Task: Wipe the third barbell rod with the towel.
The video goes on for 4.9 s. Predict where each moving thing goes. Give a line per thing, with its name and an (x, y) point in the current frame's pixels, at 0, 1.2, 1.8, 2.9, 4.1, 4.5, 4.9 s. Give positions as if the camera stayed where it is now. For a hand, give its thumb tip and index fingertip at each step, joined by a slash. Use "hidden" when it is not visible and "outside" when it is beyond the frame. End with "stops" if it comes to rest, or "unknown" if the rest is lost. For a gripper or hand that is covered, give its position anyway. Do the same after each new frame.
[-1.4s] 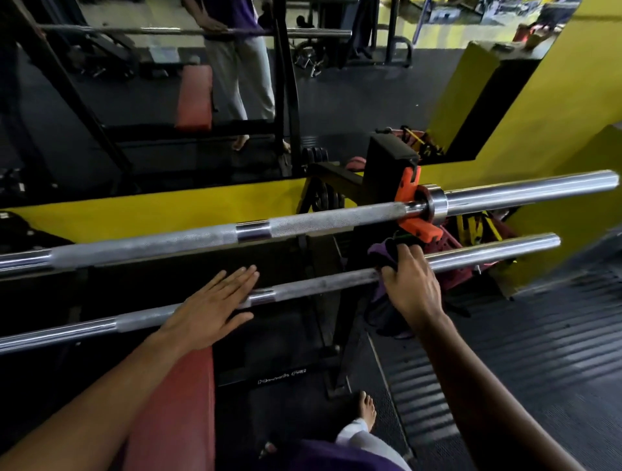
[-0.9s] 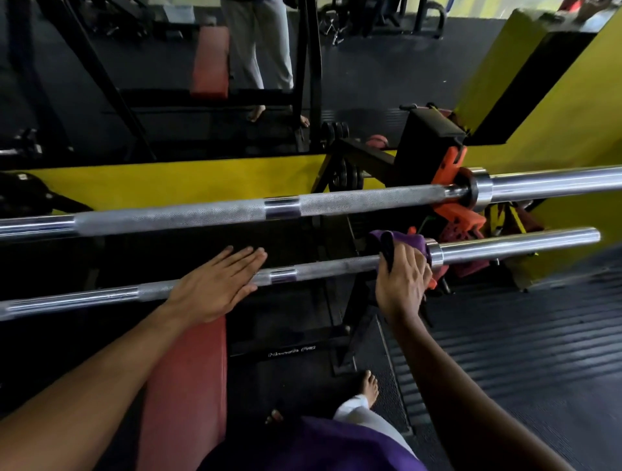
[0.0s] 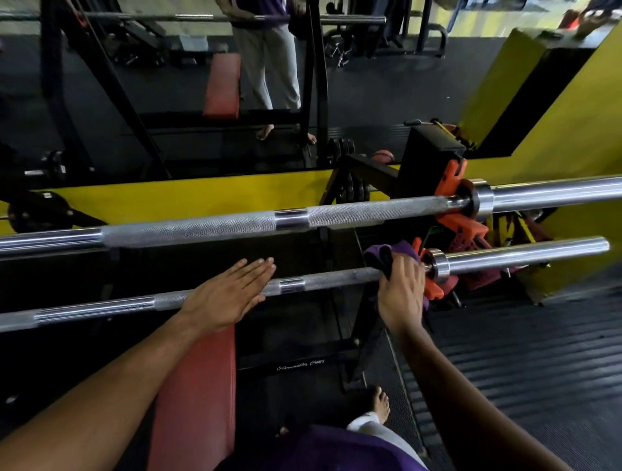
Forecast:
purple towel with black trim: (391, 257) (321, 277) (370, 308) (352, 290) (288, 309) (308, 281) (307, 291)
left hand: (261, 293)/(268, 263) (261, 291)/(260, 266) (185, 283)/(142, 285) (185, 310)/(211, 287) (190, 304)/(215, 284) (191, 307)/(215, 285) (180, 304)/(214, 289)
right hand: (386, 280)/(391, 265) (318, 309)/(312, 282) (403, 285)/(389, 277) (391, 287)/(376, 271) (323, 287)/(305, 287) (303, 282)/(305, 267) (259, 270)/(280, 269)

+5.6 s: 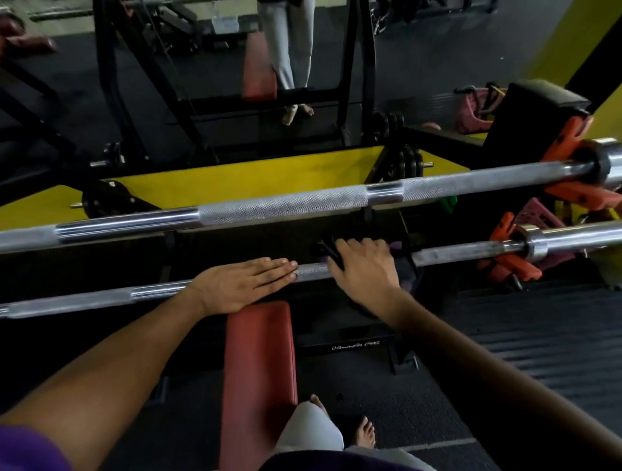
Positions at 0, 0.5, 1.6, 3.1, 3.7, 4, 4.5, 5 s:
purple towel with black trim: (371, 262) (365, 257) (336, 262) (332, 262) (367, 310) (349, 275) (254, 300) (349, 283)
left hand: (257, 283)/(289, 270) (263, 285)/(278, 253) (199, 285)/(183, 249) (199, 283)/(175, 251) (199, 284)/(170, 256) stops
right hand: (332, 261)/(343, 256) (363, 290)/(359, 265) (310, 264)/(325, 258) (321, 286)/(319, 259) (398, 285)/(381, 280) (387, 270)/(368, 256) (294, 276)/(272, 271) (381, 279)/(368, 267)

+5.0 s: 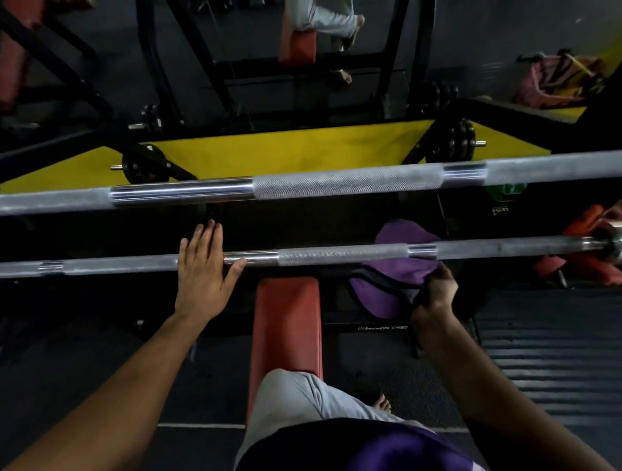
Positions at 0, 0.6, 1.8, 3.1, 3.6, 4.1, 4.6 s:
purple towel with black trim: (397, 270) (323, 287) (314, 306) (264, 265) (216, 267) (209, 271) (254, 266)
left hand: (241, 258)/(216, 228) (239, 260)/(216, 228) (227, 256)/(212, 227) (126, 248)/(123, 233) (126, 250)/(119, 232) (128, 249)/(122, 234) (129, 248)/(125, 235)
right hand: (433, 268)/(420, 254) (361, 262)/(335, 256) (310, 266)/(309, 257) (252, 270)/(242, 241) (232, 276)/(197, 265) (192, 275)/(182, 242) (278, 292)/(240, 270)

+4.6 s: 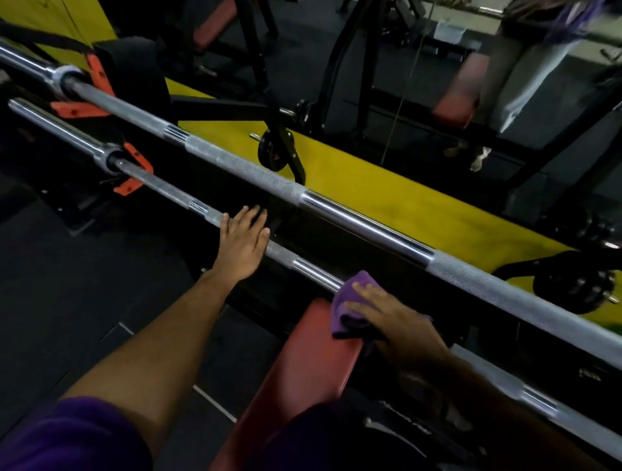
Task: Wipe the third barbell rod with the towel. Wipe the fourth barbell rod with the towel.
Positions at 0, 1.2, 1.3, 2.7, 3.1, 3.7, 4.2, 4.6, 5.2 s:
purple towel with black trim: (360, 309) (366, 366) (366, 377) hidden (321, 300) (288, 296) (351, 373) (441, 466) outside
left hand: (263, 228)/(261, 212) (273, 232)/(272, 218) (281, 229)/(283, 217) (268, 228)/(278, 215) (269, 228)/(278, 215) (269, 228)/(277, 217) (270, 232)/(269, 216) (371, 414)/(380, 408) outside
right hand: (369, 346)/(345, 304) (370, 345)/(370, 336) (382, 342)/(371, 344) unknown

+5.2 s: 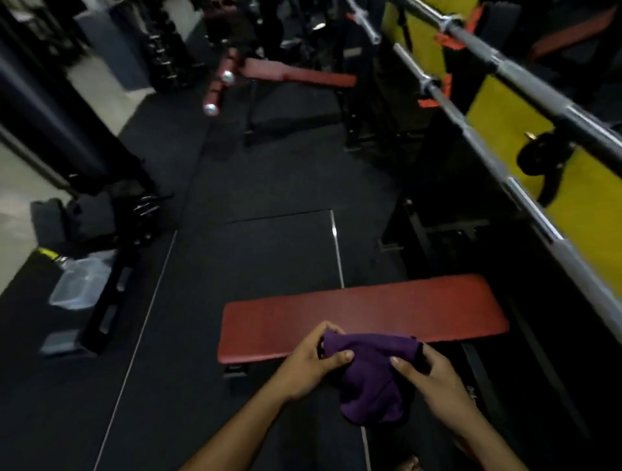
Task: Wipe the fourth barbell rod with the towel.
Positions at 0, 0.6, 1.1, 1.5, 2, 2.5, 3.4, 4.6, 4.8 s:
purple towel with black trim: (373, 374) (112, 403) (69, 276) (74, 231) (83, 166) (188, 138) (354, 147) (487, 163) (487, 150)
left hand: (350, 356)/(342, 346) (99, 395)/(94, 383) (60, 279)/(53, 265) (62, 230)/(57, 220) (80, 168)/(72, 160) (196, 122)/(197, 122) (342, 129)/(356, 122) (463, 110)/(477, 105) (459, 110)/(473, 104)
right hand: (391, 365)/(391, 349) (124, 370)/(125, 367) (97, 254)/(84, 249) (104, 219)/(98, 215) (95, 161)/(93, 156) (190, 124)/(219, 127) (375, 134)/(378, 141) (497, 148)/(508, 161) (487, 135)/(495, 147)

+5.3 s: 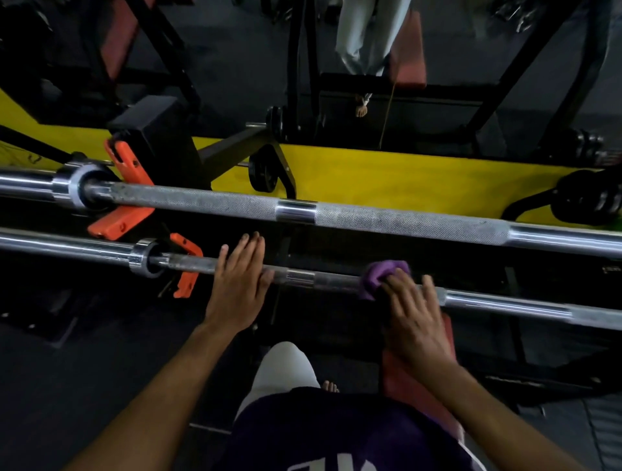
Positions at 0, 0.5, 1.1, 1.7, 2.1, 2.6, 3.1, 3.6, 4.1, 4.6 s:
purple towel with black trim: (386, 284) (315, 269) (400, 307) (324, 291) (422, 341) (334, 286) (409, 301) (338, 304) (331, 305) (319, 312)
left hand: (267, 266)/(258, 239) (268, 267)/(260, 239) (266, 269)/(262, 243) (260, 278)/(267, 245) (253, 287)/(270, 250) (258, 291)/(271, 251) (261, 288)/(267, 250) (234, 273)/(246, 241) (211, 273)/(236, 255) (186, 267)/(201, 243)
right hand: (384, 318)/(387, 283) (308, 285)/(318, 264) (386, 273)/(402, 273) (319, 319)/(320, 293) (474, 342)/(448, 317) (364, 289)/(344, 275) (452, 312)/(436, 292) (390, 299)/(371, 283) (372, 300)/(353, 288) (332, 282)/(343, 276)

